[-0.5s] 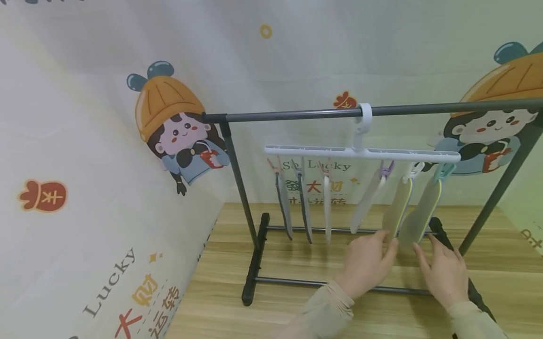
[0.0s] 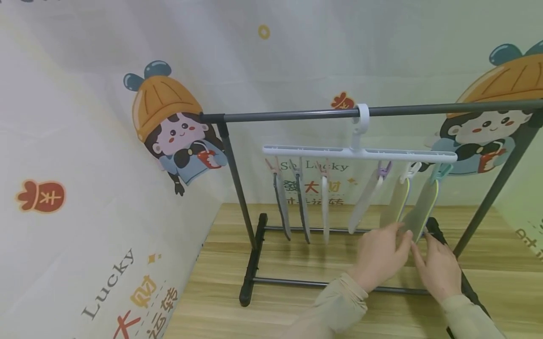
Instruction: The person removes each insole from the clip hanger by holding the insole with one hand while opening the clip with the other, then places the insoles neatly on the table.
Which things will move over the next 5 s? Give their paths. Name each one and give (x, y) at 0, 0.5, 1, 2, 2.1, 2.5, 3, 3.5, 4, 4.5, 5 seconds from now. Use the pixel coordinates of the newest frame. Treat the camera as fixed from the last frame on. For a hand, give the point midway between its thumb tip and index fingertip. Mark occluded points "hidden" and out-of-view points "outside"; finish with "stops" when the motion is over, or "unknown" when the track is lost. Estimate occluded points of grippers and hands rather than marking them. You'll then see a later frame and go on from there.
beige insole with yellow edge: (419, 215) (422, 210) (424, 206) (425, 216) (426, 217) (428, 223) (428, 245) (425, 259) (423, 263) (419, 266) (419, 264)
left hand: (391, 223) (402, 214) (406, 207) (412, 202) (412, 202) (413, 205) (412, 202) (415, 202) (423, 208) (428, 210) (421, 215)
right hand: (402, 232) (401, 229) (396, 223) (399, 235) (399, 239) (401, 241) (397, 256) (399, 264) (400, 270) (399, 272) (401, 268)

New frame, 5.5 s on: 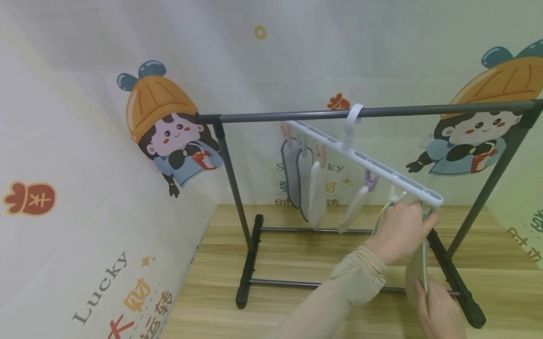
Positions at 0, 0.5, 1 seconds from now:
beige insole with yellow edge: (417, 267) (423, 279) (423, 281)
right hand: (400, 272) (408, 283) (407, 284)

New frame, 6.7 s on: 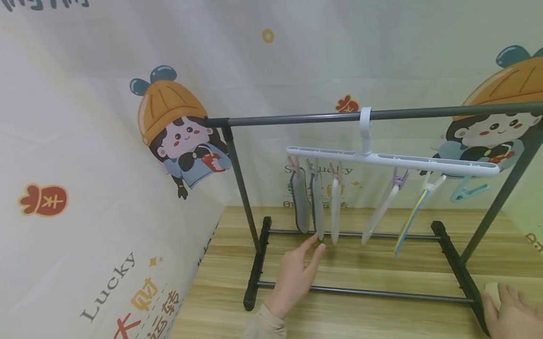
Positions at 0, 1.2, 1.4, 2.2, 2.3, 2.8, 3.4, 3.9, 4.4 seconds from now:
beige insole with yellow edge: (411, 221) (411, 221) (411, 221) (413, 217) (413, 217) (415, 220) (414, 226) (416, 233) (415, 241)
left hand: (312, 233) (332, 229) (334, 229) (346, 228) (349, 227) (358, 223) (372, 216) (392, 208) (407, 195)

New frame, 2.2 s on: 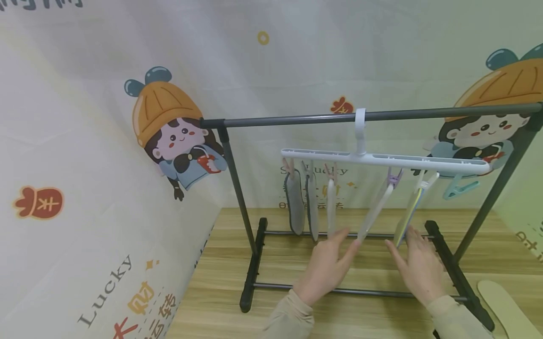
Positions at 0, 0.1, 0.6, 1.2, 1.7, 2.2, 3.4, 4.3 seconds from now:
beige insole with yellow edge: (407, 217) (407, 216) (410, 219) (409, 225) (410, 232) (409, 240) (409, 248) (409, 266)
left hand: (342, 228) (345, 227) (353, 223) (367, 216) (387, 208) (401, 195) (408, 193) (403, 197)
right hand: (382, 229) (382, 229) (386, 232) (386, 240) (386, 243) (388, 248) (394, 253) (399, 268)

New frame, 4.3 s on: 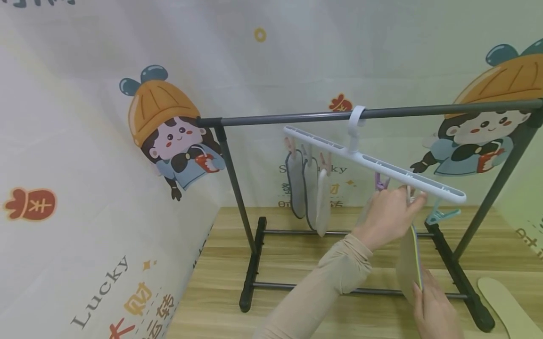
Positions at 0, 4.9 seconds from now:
beige insole with yellow edge: (410, 265) (504, 300)
white clip hanger: (355, 156) (367, 151)
left hand: (403, 195) (326, 247)
right hand: (399, 266) (446, 270)

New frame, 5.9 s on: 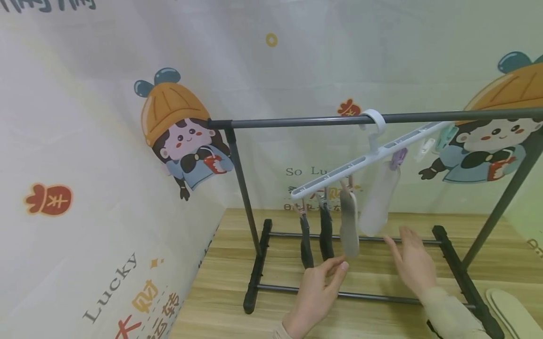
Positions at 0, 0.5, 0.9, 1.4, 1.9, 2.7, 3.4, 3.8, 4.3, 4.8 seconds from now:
white insole: (378, 201) (384, 200) (386, 202) (386, 211) (388, 222) (387, 242) (385, 244) (385, 246) (390, 249) (400, 257)
left hand: (335, 253) (331, 253) (333, 252) (339, 249) (353, 237) (379, 197) (398, 191) (394, 192) (388, 193) (389, 190)
right hand: (379, 227) (371, 218) (373, 220) (372, 229) (371, 238) (372, 251) (372, 256) (372, 256) (380, 260) (396, 270)

